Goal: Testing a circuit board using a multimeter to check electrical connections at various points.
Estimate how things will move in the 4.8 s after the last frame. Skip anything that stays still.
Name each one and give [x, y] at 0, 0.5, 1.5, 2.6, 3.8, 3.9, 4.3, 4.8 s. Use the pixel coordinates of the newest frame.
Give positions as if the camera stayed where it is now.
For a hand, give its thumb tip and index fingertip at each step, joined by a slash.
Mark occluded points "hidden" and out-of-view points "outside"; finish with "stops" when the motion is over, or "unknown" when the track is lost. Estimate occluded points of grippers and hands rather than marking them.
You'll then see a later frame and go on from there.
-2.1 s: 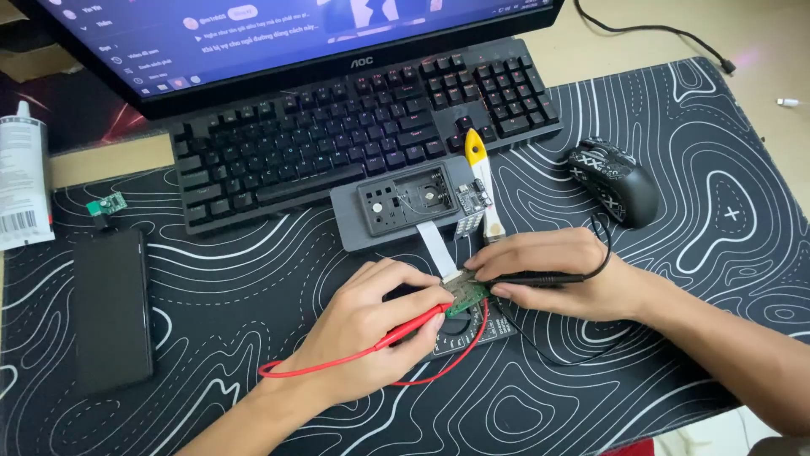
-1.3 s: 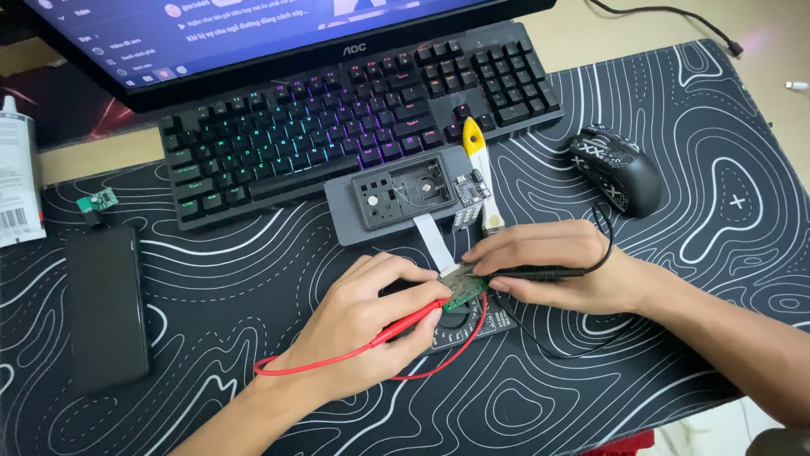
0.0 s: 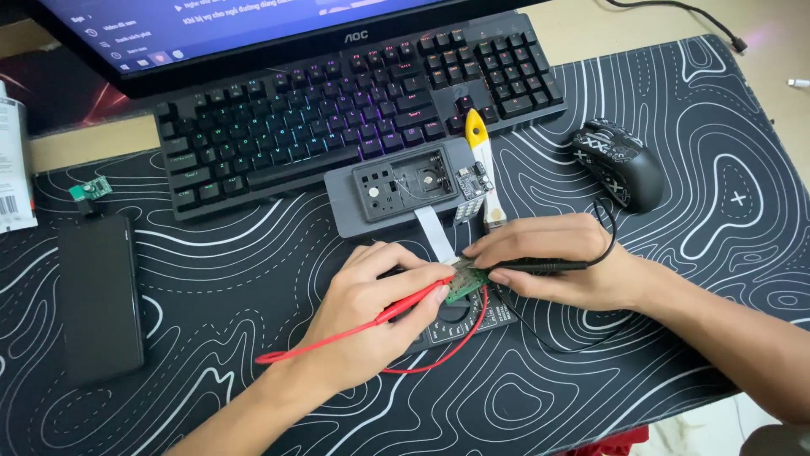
red multimeter probe: [409, 303] [405, 304] [390, 297] [405, 333] [411, 322] [411, 322] [407, 317] [402, 312]
black multimeter probe: [538, 266] [541, 262] [516, 261] [514, 269] [537, 265] [538, 259] [524, 254] [528, 264]
left hand: [440, 288]/[456, 275] [439, 290]/[447, 277] [422, 285]/[431, 279] [434, 313]/[443, 299] [444, 307]/[453, 299] [444, 310]/[454, 299] [439, 304]/[451, 292] [436, 301]/[448, 288]
right hand: [496, 285]/[476, 266] [502, 281]/[478, 250] [475, 295]/[460, 254] [475, 297]/[458, 265] [493, 281]/[493, 270] [494, 280]/[493, 270] [488, 271]/[477, 258] [496, 279]/[473, 256]

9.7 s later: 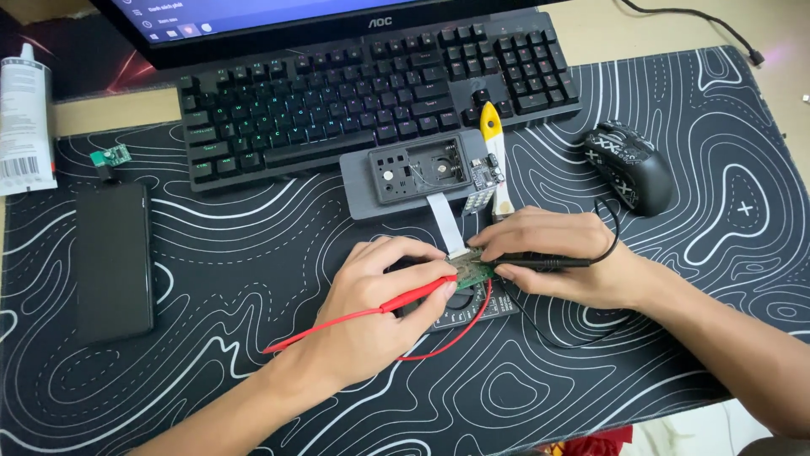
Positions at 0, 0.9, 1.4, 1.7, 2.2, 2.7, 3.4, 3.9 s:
right hand: [501, 280]/[481, 256] [501, 276]/[482, 257] [502, 275]/[483, 255] [497, 278]/[482, 263] [502, 279]/[487, 263] [496, 270]/[479, 261] [501, 267]/[481, 259] [489, 265]/[477, 262]

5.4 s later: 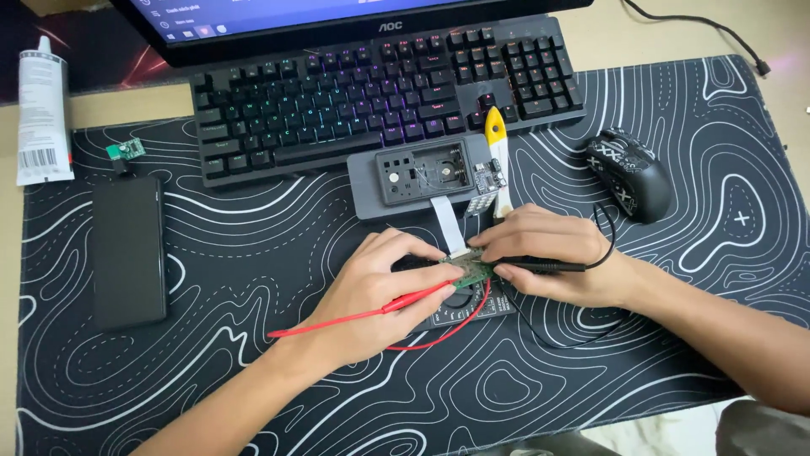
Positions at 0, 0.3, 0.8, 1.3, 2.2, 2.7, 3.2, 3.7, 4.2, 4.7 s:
black multimeter probe: [538, 265] [538, 267] [537, 265] [538, 264] [539, 268] [539, 265] [539, 267] [538, 265] [539, 264] [605, 207]
right hand: [499, 276]/[482, 259] [498, 276]/[482, 259] [498, 275]/[481, 258] [500, 275]/[484, 260] [499, 277]/[484, 262] [498, 274]/[483, 261] [500, 277]/[484, 262] [498, 274]/[483, 261] [500, 275]/[483, 260] [544, 208]/[531, 194]

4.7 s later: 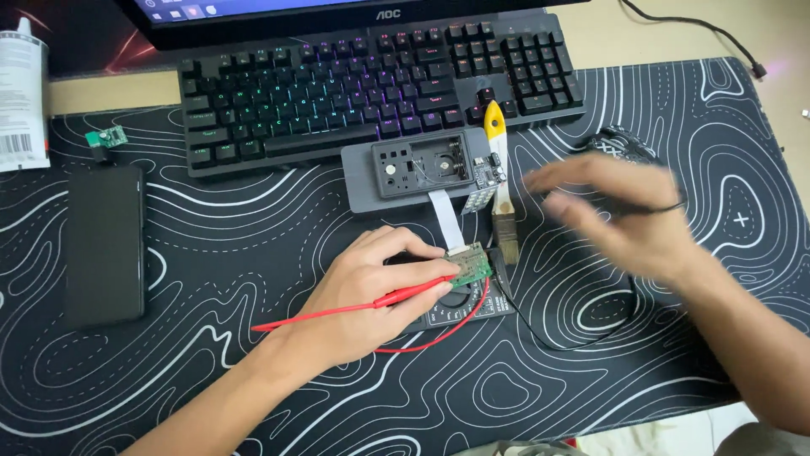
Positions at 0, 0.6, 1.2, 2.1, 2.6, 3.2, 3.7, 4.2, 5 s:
black multimeter probe: [607, 203] [611, 181] [548, 256] [545, 256] [543, 257] [551, 265] stops
right hand: [545, 204]/[531, 190] [559, 173]/[553, 161] [505, 268]/[486, 255] [498, 269]/[485, 258] [494, 261]/[482, 260] [494, 264]/[483, 260] [500, 269]/[487, 261] stops

